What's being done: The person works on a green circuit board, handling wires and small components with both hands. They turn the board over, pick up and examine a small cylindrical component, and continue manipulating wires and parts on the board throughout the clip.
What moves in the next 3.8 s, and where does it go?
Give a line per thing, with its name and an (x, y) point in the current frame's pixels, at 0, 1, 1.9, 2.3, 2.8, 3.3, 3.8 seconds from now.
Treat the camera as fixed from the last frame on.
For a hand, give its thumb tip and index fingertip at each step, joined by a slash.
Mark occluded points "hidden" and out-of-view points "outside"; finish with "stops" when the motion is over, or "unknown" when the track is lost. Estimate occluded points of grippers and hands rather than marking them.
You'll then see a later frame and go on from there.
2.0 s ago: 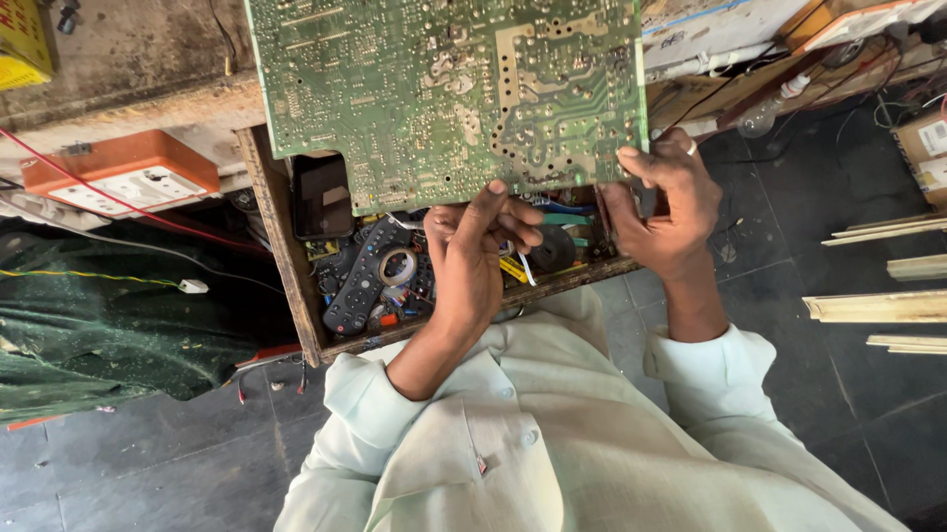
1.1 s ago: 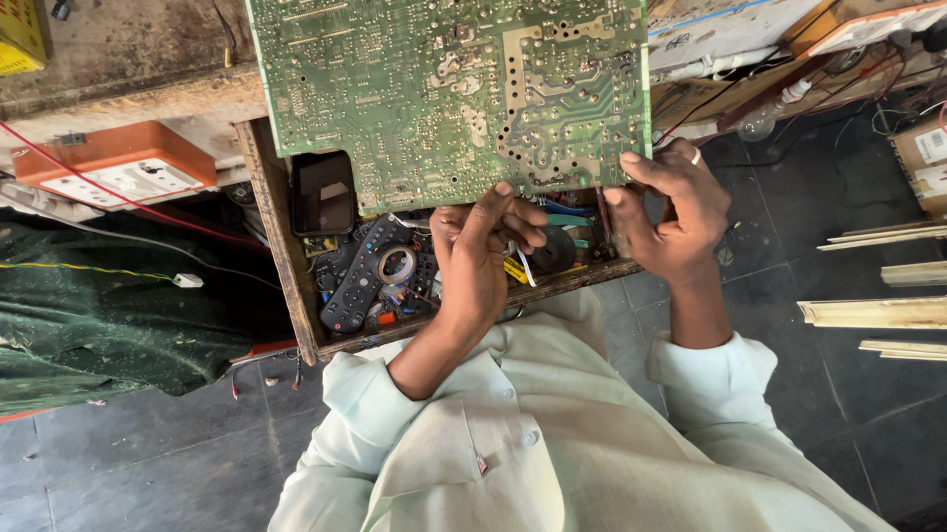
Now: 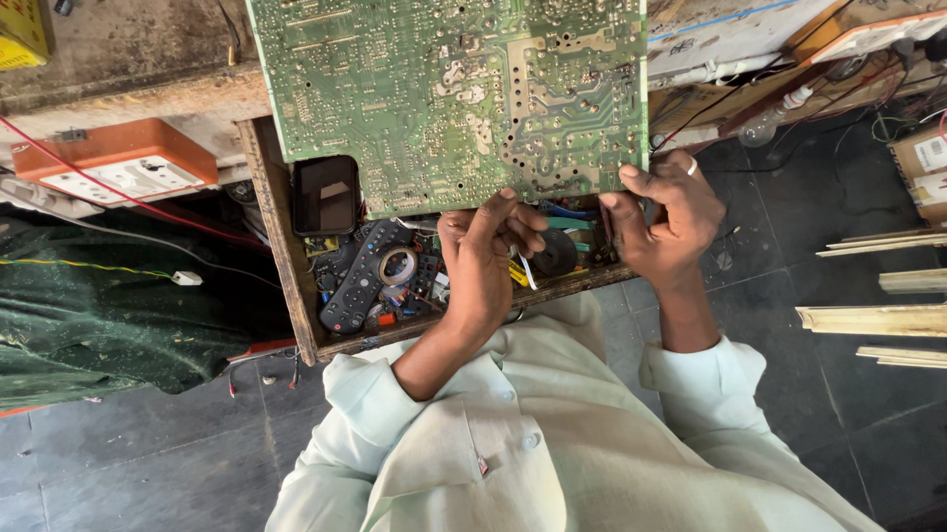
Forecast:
large green circuit board: (456, 81) (455, 83) (465, 85) (467, 87) (470, 87) (471, 88) (476, 83)
right hand: (601, 192)/(629, 174) (604, 199)/(629, 175) (615, 200)/(635, 174) (626, 190)/(635, 172) (604, 191)/(631, 171) stops

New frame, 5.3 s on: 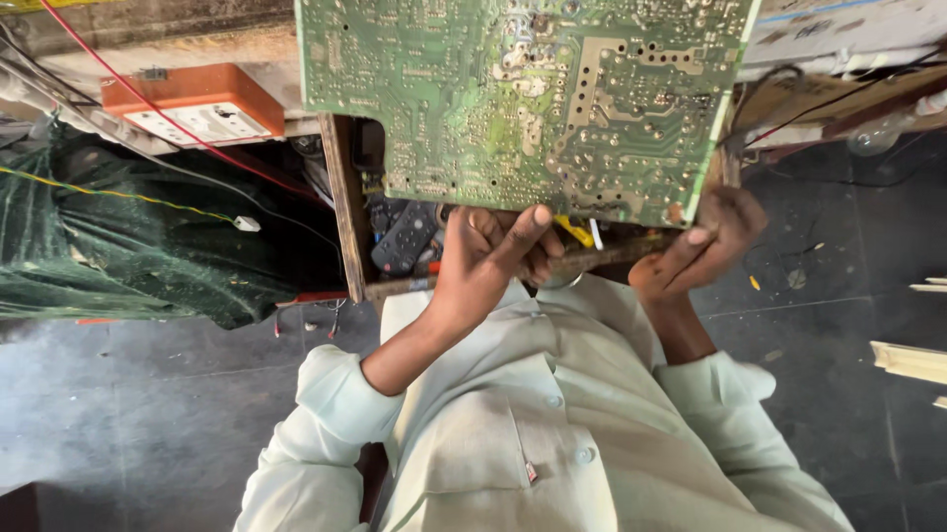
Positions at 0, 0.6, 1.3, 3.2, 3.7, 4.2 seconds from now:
large green circuit board: (525, 77) (524, 98) outside stops
wooden tool drawer: (511, 229) (449, 186) (521, 160) stops
left hand: (537, 211)/(546, 241) (527, 191)/(536, 226) (504, 229)/(511, 226) (405, 225)/(365, 199) (402, 218)/(358, 199) (522, 262)/(522, 248)
right hand: (696, 228)/(707, 193) (696, 151)/(713, 94) (727, 161)/(762, 122) unknown

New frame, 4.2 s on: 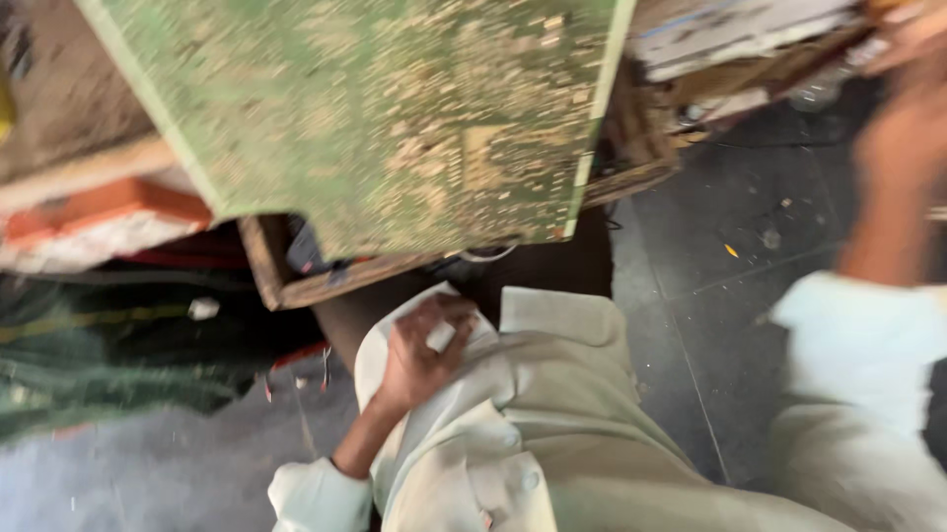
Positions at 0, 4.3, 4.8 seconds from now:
left hand: (466, 317)/(463, 305) (457, 267)/(468, 270) (456, 266)/(467, 269)

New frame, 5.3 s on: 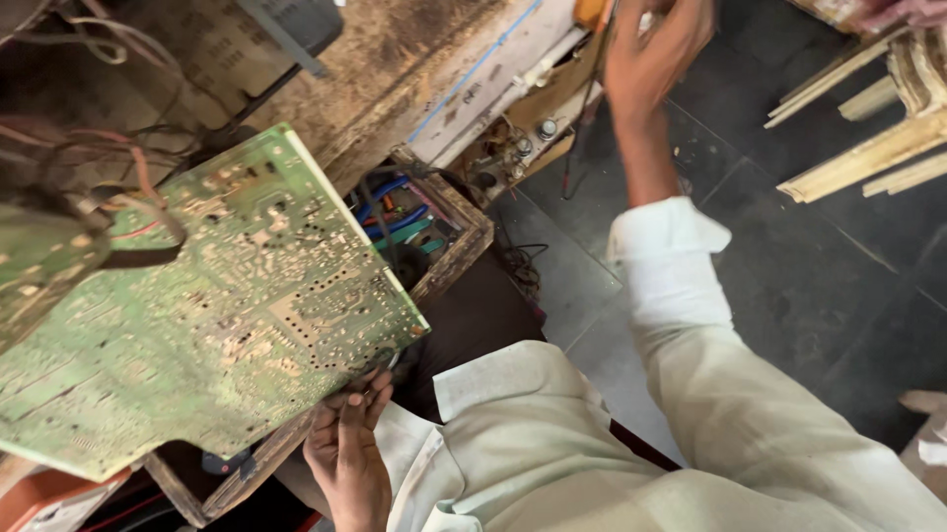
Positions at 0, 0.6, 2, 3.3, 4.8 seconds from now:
wooden tool drawer: (363, 340) (363, 340) (390, 368) (381, 386) (381, 386)
dark remote control with coloured buttons: hidden hidden outside (310, 427) (366, 397)
left hand: (353, 399)/(361, 396) (321, 426)/(332, 418) outside/(161, 510) outside outside
right hand: (634, 16)/(668, 1) (525, 233)/(522, 227) (483, 394)/(476, 377) (372, 382)/(353, 402) (385, 332)/(386, 296)

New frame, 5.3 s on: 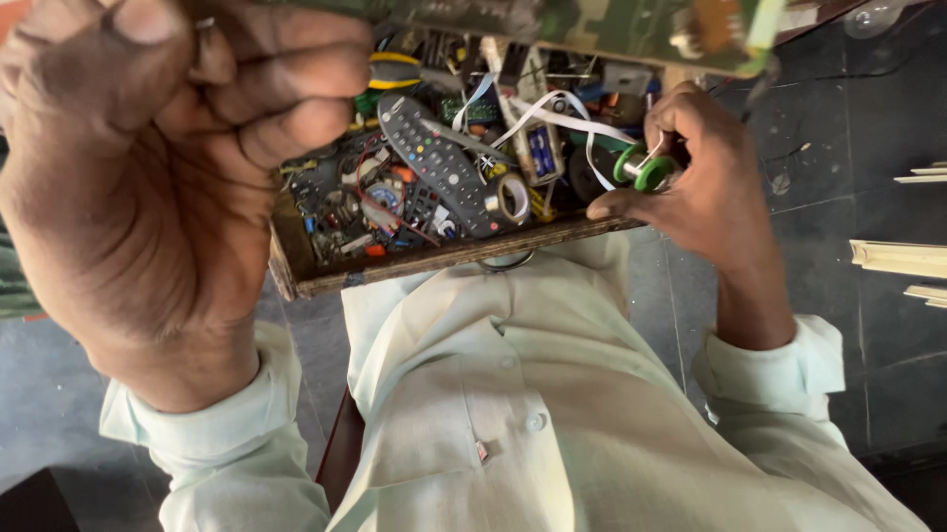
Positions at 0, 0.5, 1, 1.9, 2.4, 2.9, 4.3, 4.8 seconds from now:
large green circuit board: (577, 27) outside outside outside outside outside stops
wooden tool drawer: (473, 163) (473, 163) (473, 163) (481, 166) (445, 115) (447, 124) stops
green solder wire spool: (645, 167) (719, 163) outside outside outside stops
left hand: (85, 25)/(183, 47) (146, 81)/(203, 94) (310, 130)/(331, 134) (397, 156)/(407, 164) (405, 153)/(414, 160) (395, 177)/(403, 184) (397, 168)/(401, 170) (417, 196)/(420, 195)
right hand: (592, 216)/(662, 153) (711, 204)/(722, 173) outside (607, 158)/(620, 131) (612, 103)/(618, 56) unknown

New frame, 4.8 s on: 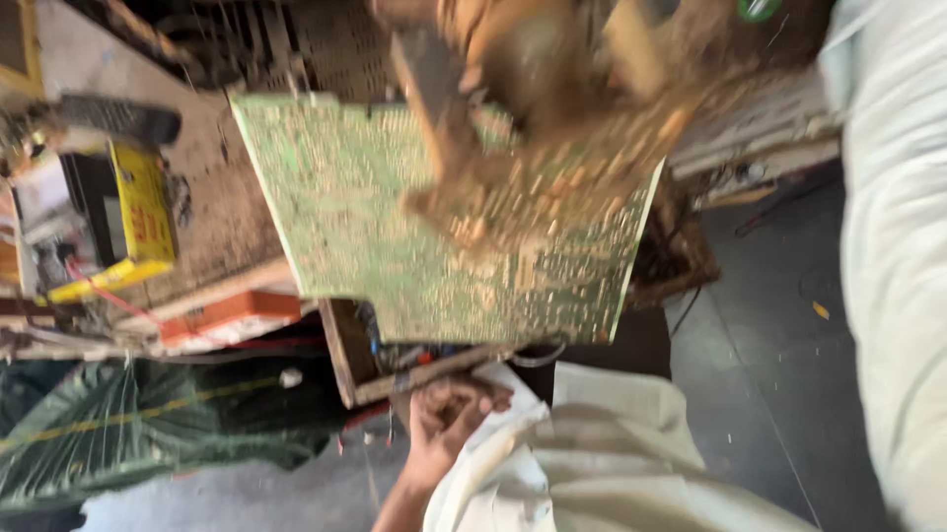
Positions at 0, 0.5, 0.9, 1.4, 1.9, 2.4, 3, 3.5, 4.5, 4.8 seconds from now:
small round yellow flux tin: hidden hidden (610, 410) (599, 402) (597, 398) (598, 398) (576, 399) (574, 394) (568, 391) (577, 392)
left hand: (485, 402)/(488, 399) (526, 410)/(522, 397) (573, 423)/(570, 413) (561, 427)/(560, 417) (563, 430)/(562, 418) (560, 433)/(558, 422) (568, 424)/(569, 413) (572, 436)/(570, 409) stops

